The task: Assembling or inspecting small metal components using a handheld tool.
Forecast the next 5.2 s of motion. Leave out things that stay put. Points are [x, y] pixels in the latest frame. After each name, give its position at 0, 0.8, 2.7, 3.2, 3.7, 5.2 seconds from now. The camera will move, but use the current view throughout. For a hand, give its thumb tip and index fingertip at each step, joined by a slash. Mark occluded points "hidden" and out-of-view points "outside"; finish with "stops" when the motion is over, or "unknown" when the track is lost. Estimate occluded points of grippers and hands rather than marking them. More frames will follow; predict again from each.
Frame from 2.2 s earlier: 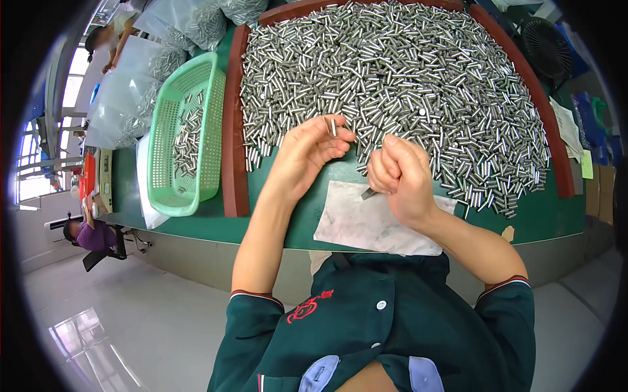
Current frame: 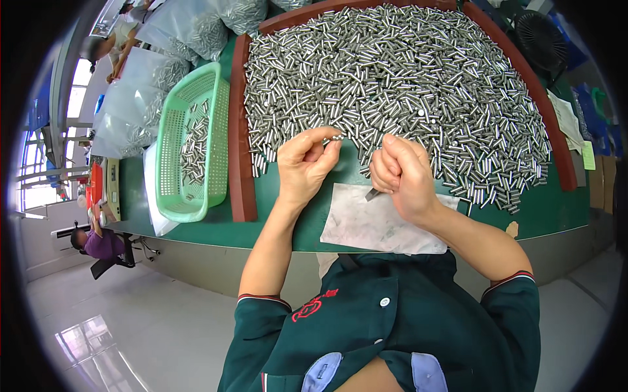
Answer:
handful of small steel pins: [337, 137] [337, 138] [335, 145] [338, 147] [316, 157] [331, 148]
left hand: [335, 144]/[334, 133] [327, 136]/[343, 138] [334, 150]/[334, 146] [332, 146]/[340, 144] [309, 131]/[324, 139] [325, 146]/[337, 144]

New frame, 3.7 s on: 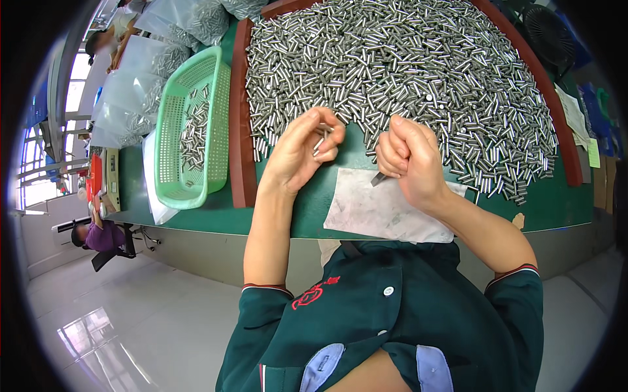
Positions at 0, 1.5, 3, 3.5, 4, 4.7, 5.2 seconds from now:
small flat metal blade tool: [378, 179] hidden [371, 176] [367, 180] [385, 169] [413, 152] [412, 163]
handful of small steel pins: [322, 139] [337, 130] [358, 177] [358, 178] hidden hidden hidden
left hand: [315, 112]/[330, 121] [332, 128]/[344, 126] [355, 183]/[346, 181] [355, 184]/[347, 182] [321, 156]/[326, 161] [341, 119]/[327, 124] [338, 124]/[334, 126]

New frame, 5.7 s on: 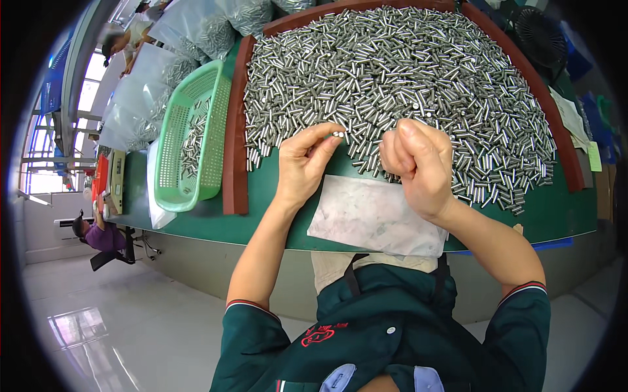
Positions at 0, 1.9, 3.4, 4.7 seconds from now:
small flat metal blade tool: [391, 176] [363, 183] stops
handful of small steel pins: [339, 134] [347, 189] [314, 168] hidden
left hand: [335, 140]/[338, 130] [350, 196]/[343, 187] [314, 159]/[321, 166] [318, 133]/[311, 132]
right hand: [399, 128]/[407, 165] [379, 118]/[391, 157] [379, 124]/[393, 162] [383, 124]/[395, 162]

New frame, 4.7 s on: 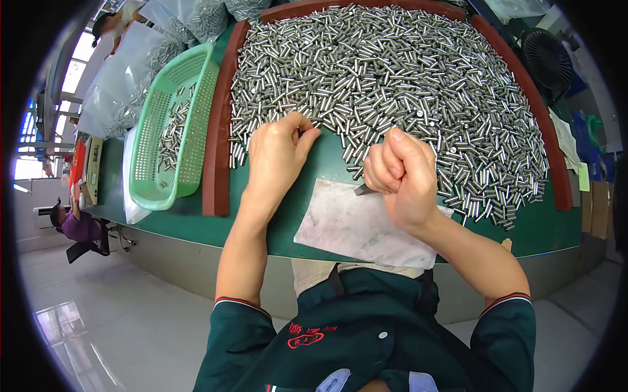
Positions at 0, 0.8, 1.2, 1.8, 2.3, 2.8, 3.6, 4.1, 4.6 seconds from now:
handful of small steel pins: hidden hidden [307, 121] [324, 122] [328, 131] [332, 194] [338, 193] stops
left hand: [311, 133]/[304, 131] [322, 141]/[312, 136] [298, 115]/[306, 119] [323, 130]/[324, 121] [329, 136]/[330, 127] [330, 197]/[327, 190] [331, 198]/[324, 197] stops

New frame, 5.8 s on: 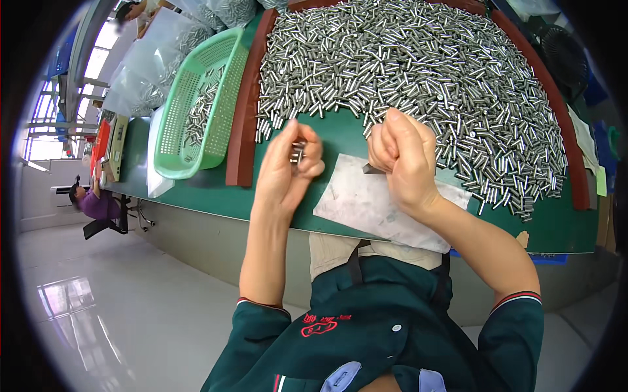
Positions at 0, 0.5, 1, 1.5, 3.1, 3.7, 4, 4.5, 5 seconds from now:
small flat metal blade tool: [370, 169] [368, 166] [367, 166] hidden hidden hidden [368, 148] stops
handful of small steel pins: [297, 153] [310, 117] [316, 140] [319, 144] [331, 153] stops
left hand: [290, 125]/[309, 132] [316, 117]/[311, 112] [338, 138]/[340, 138] [346, 145]/[344, 136] [357, 160]/[356, 153] [358, 162]/[356, 153] [358, 162]/[355, 154] [354, 153]/[356, 147] [357, 158]/[359, 154]

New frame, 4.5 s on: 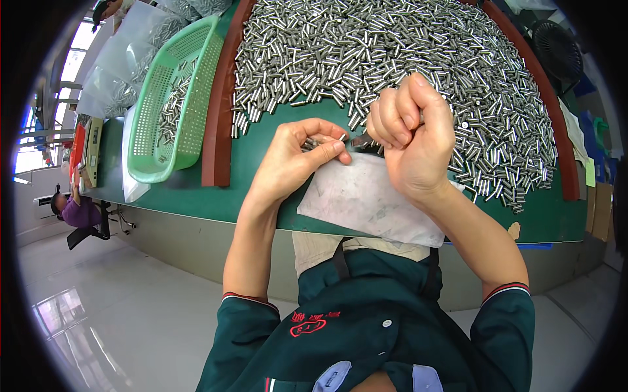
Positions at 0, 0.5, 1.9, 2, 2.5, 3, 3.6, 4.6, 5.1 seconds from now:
small flat metal blade tool: [360, 141] [358, 140] [362, 163] [363, 162] [365, 163] [368, 161] stops
handful of small steel pins: [311, 144] [314, 145] [295, 135] [294, 136] hidden hidden hidden hidden hidden
left hand: [340, 144]/[342, 138] [343, 150]/[345, 145] [292, 114]/[308, 113] [292, 112]/[312, 111] [135, 115]/[149, 100] [270, 80]/[267, 76] [326, 102]/[321, 96] [327, 92]/[338, 83] [332, 97]/[337, 88]
right hand: [416, 76]/[413, 123] [412, 77]/[409, 126] [382, 98]/[395, 144] [385, 95]/[398, 141] [385, 95]/[400, 143] [389, 94]/[402, 140] [384, 94]/[398, 139] stops

